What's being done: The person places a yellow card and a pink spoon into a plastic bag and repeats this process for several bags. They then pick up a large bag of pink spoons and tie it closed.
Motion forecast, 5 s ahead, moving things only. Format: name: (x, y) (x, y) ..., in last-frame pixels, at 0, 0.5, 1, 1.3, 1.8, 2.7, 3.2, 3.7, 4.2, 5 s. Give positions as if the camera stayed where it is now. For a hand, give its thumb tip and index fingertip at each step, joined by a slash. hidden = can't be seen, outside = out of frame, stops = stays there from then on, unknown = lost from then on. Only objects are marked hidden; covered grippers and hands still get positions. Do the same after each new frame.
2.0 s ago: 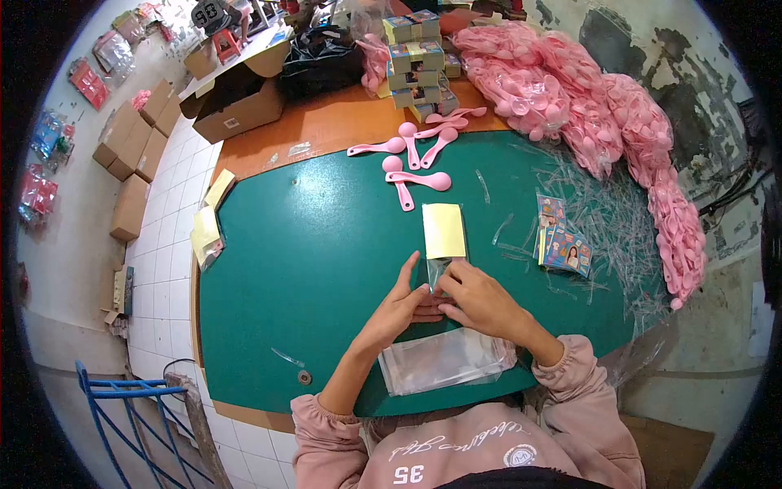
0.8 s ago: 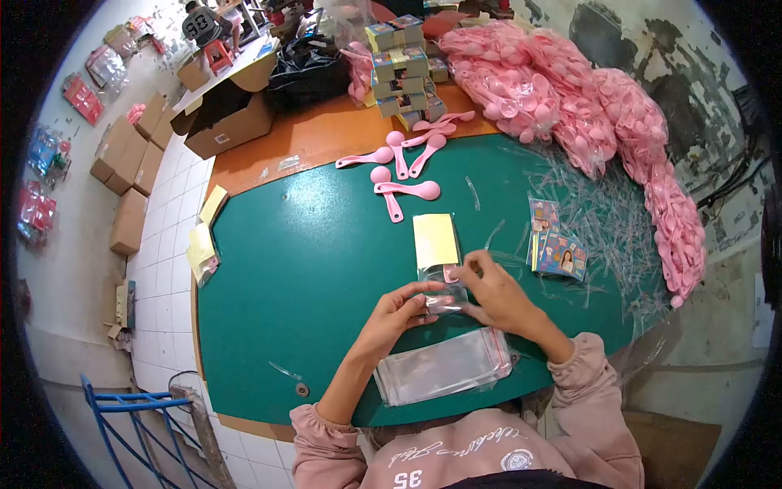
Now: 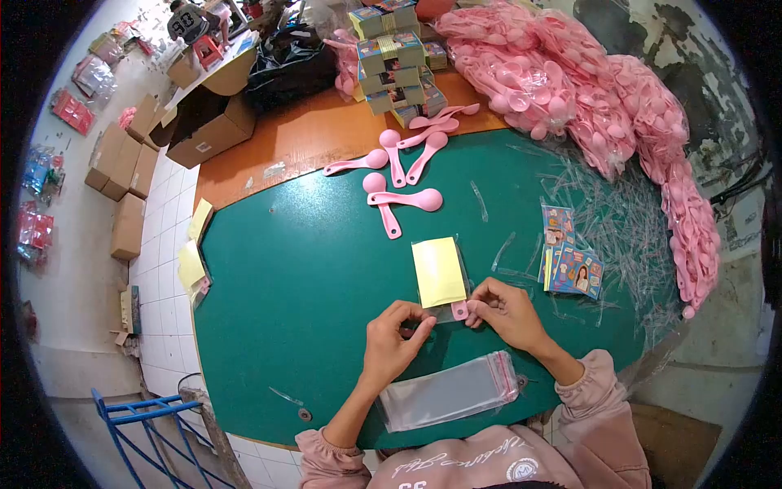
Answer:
clear packet with yellow card and pink spoon: (440, 275) (437, 277) (213, 269) stops
pink plastic spoon: (407, 198) (407, 198) (393, 197) (438, 216) (502, 300) (486, 319) (473, 334) (433, 374) (418, 364) (428, 373)
clear plastic bag: hidden hidden hidden hidden (453, 379) (445, 357) (444, 353) (438, 367) (431, 337) (438, 360)
picture card with yellow back: hidden hidden hidden hidden hidden hidden hidden (587, 309) (584, 271) (505, 341)
left hand: (431, 324)/(424, 315) (428, 322)/(424, 301) (375, 334)/(369, 321) (453, 368)/(454, 351) (462, 368)/(456, 356) (448, 345)/(450, 311) (452, 348)/(456, 313) (443, 333)/(460, 336) (418, 315)/(442, 309) (448, 338)/(462, 335)
right hand: (466, 309)/(471, 306) (468, 304)/(470, 292) (396, 210)/(389, 194) (443, 233)/(431, 204) (514, 265)/(508, 257) (508, 303)/(516, 286) (486, 321)/(494, 295) (464, 394)/(459, 345) (593, 270)/(605, 250) (539, 317)/(534, 306)

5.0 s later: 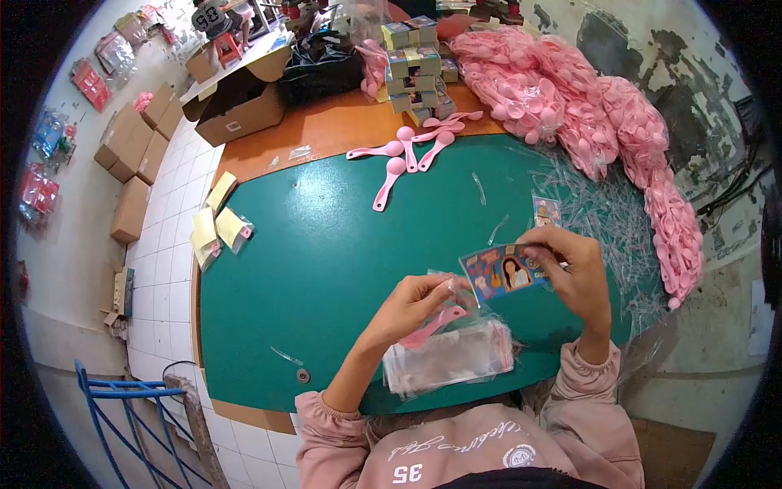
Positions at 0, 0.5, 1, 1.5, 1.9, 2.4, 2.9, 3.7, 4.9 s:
pink plastic spoon: (433, 326) (440, 337) (443, 341) (445, 341) (452, 341) (444, 330) (449, 335) (458, 323) (458, 308)
clear plastic bag: (444, 308) (460, 321) (466, 331) (468, 329) (477, 330) (468, 312) (465, 321) (467, 309) (439, 286)
picture card with yellow back: (505, 270) (491, 303) (489, 322) (489, 321) (501, 325) (487, 299) (486, 304) (466, 305) (434, 278)
left hand: (454, 283)/(465, 289) (467, 298)/(474, 300) (473, 315)/(472, 321) (477, 311)/(482, 309) (482, 315)/(479, 316) (472, 292)/(481, 297) (473, 296)/(478, 264) (446, 329)/(457, 281) (432, 282)/(397, 245)
right hand: (531, 252)/(526, 243) (497, 296)/(496, 285) (472, 309)/(458, 292) (606, 193)/(606, 186) (482, 305)/(473, 289) (564, 219)/(560, 210) (489, 309)/(481, 293) (494, 310)/(492, 299) (455, 272)/(450, 246)

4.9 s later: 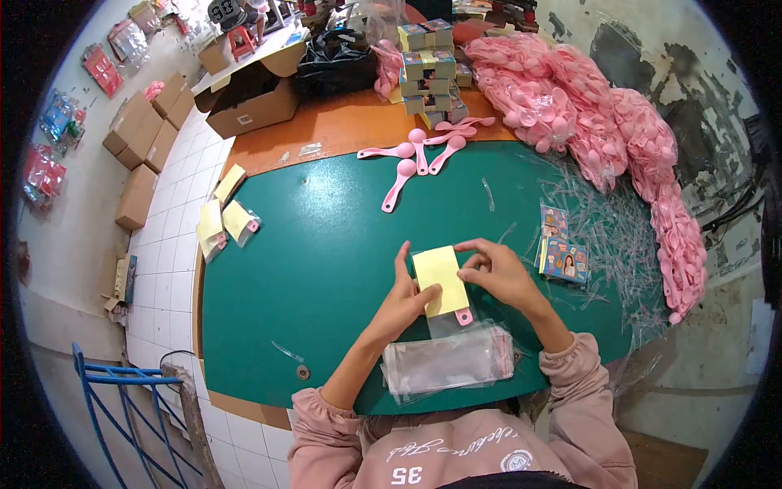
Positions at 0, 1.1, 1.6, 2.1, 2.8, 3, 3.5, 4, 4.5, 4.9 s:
pink plastic spoon: (462, 313) (451, 269) (454, 270) (457, 271) (466, 278) (464, 276) (467, 264) (467, 263) (464, 264) (258, 277)
clear plastic bag: (444, 290) (442, 245) (447, 246) (445, 249) (455, 256) (455, 252) (456, 238) (453, 234) (448, 237) (249, 255)
picture card with yellow back: (440, 281) (443, 235) (447, 236) (445, 239) (454, 244) (454, 241) (455, 233) (453, 228) (447, 231) (248, 249)
pink plastic spoon: (398, 183) (398, 183) (398, 183) (398, 183) (398, 183) (398, 183) (398, 183) (398, 183) (398, 183) (384, 166)
left hand: (437, 285)/(404, 247) (425, 280)/(419, 246) (425, 282)/(432, 264) (432, 289)/(431, 260) (435, 288)/(447, 281) (432, 286)/(446, 281) (442, 292)/(441, 273) (439, 275)/(429, 264) (434, 285)/(436, 255) (267, 283)/(249, 265)
right hand: (461, 276)/(457, 250) (465, 319)/(466, 310) (440, 310)/(444, 294) (443, 313)/(445, 303) (646, 187)/(639, 179) (523, 287)/(522, 246) (468, 283)/(468, 279) (471, 269)/(480, 266) (468, 270)/(468, 256) (387, 204)/(372, 192)

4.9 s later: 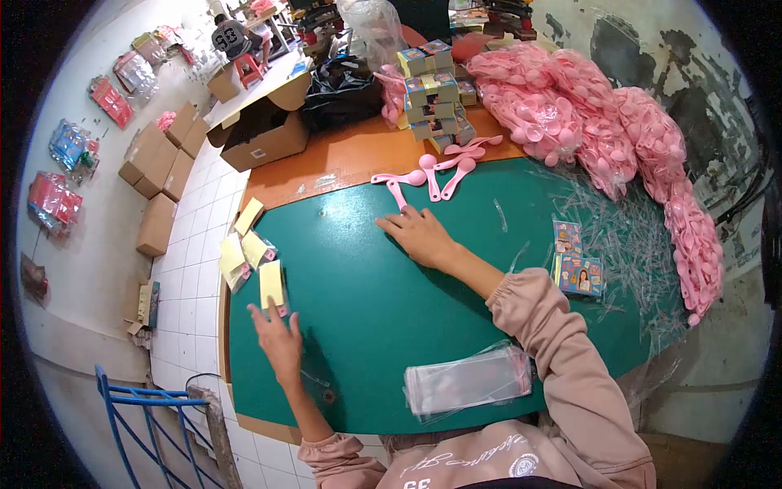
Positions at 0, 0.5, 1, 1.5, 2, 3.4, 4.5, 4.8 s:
pink plastic spoon: (282, 309) (267, 317) stops
pink plastic spoon: (397, 196) (433, 240) (514, 299) (531, 311) (499, 313) (444, 343) (448, 354) (449, 355)
clear plastic bag: hidden hidden (475, 353) (472, 335) (461, 332) (463, 316) (466, 341) (470, 339)
picture card with yellow back: hidden (583, 278) hidden hidden hidden (598, 273) (502, 322) (493, 326)
left hand: (291, 314)/(273, 297) (482, 366)/(483, 348) (477, 340)/(473, 333) (468, 325)/(467, 310) (468, 327)/(468, 303) (451, 295)/(472, 298) (472, 319)/(481, 329) (473, 324)/(485, 314)
right hand: (402, 233)/(386, 222) (438, 241)/(440, 224) (517, 266)/(504, 253) (552, 284)/(552, 281) (528, 280)/(525, 274) (609, 269)/(620, 255) (516, 304)/(516, 293) (515, 307)/(512, 301)

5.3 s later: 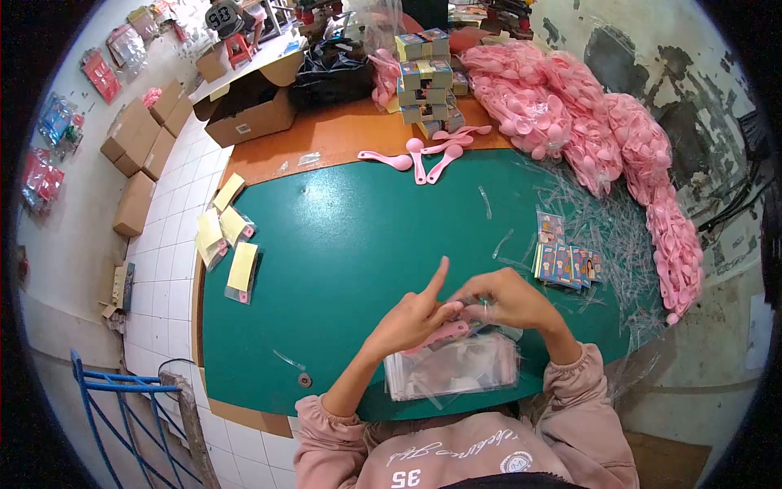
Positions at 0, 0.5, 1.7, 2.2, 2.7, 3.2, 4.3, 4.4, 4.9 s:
pink plastic spoon: (437, 336) (452, 283) (455, 263) (444, 263) (454, 267) (462, 276) (392, 255) (320, 241) (264, 239)
clear plastic bag: (457, 325) (458, 276) (440, 244) (433, 245) (442, 247) (448, 249) (372, 235) (296, 231) (245, 240)
picture card with yellow back: (474, 314) (454, 270) (439, 233) (434, 233) (441, 237) (447, 245) (368, 230) (291, 227) (241, 238)
pink plastic spoon: (417, 159) (417, 159) (417, 159) (417, 159) (417, 159) (417, 159) (417, 159) (417, 159) (435, 192)
left hand: (458, 307)/(450, 264) (420, 285)/(420, 259) (418, 273)/(419, 253) (415, 280)/(411, 243) (428, 288)/(448, 276) (437, 289)/(434, 280) (365, 263)/(355, 237) (299, 255)/(285, 235) (456, 335)/(449, 322)
right hand: (465, 320)/(467, 303) (475, 266)/(472, 259) (433, 300)/(435, 294) (488, 299)/(491, 287) (463, 299)/(463, 273) (467, 282)/(467, 280) (459, 257)/(457, 241) (437, 224)/(440, 208) (456, 192)/(455, 184)

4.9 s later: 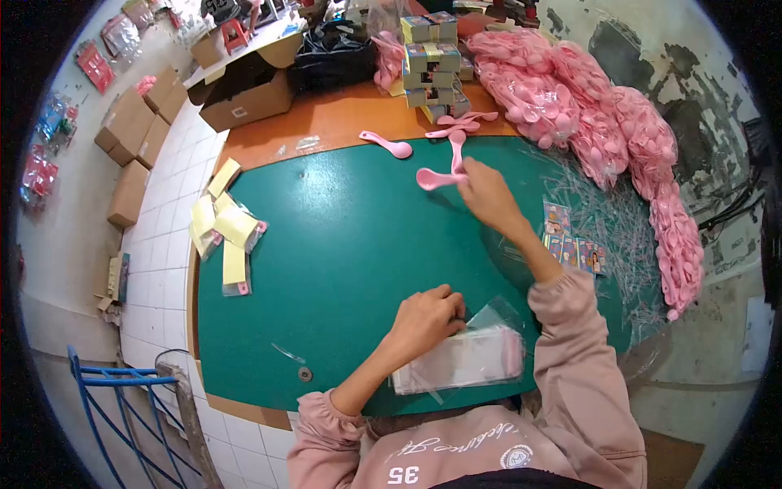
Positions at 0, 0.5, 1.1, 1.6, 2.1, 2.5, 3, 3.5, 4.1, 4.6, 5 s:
pink plastic spoon: (441, 178) (472, 219) (476, 246) (470, 274) (451, 304) (452, 302) (484, 294) (511, 288) (473, 290) (474, 305) (447, 307)
clear plastic bag: (486, 323) (473, 298) (442, 291) (467, 285) (466, 274) (466, 273) (501, 279) (524, 278) (493, 271) (501, 293) (473, 286)
picture card with yellow back: hidden hidden hidden hidden hidden (578, 259) (574, 253) (588, 250) (560, 224) (535, 282) (494, 270)
left hand: (461, 327)/(455, 313) (466, 300)/(461, 285) (450, 276)/(440, 249) (460, 266)/(474, 280) (455, 252)/(471, 260) (452, 252)/(465, 257) (510, 251)/(513, 262) (537, 244)/(540, 256) (500, 240)/(505, 252) (506, 266)/(507, 271) (469, 261)/(473, 267)
right hand: (464, 179)/(463, 171) (498, 206)/(496, 196) (496, 222)/(494, 210) (493, 238)/(499, 229) (567, 245)/(563, 229) (580, 263)/(596, 234) (584, 249)/(584, 232) (605, 245)/(609, 237) (587, 220)/(587, 213) (546, 259)/(545, 250) (629, 184)/(628, 175)

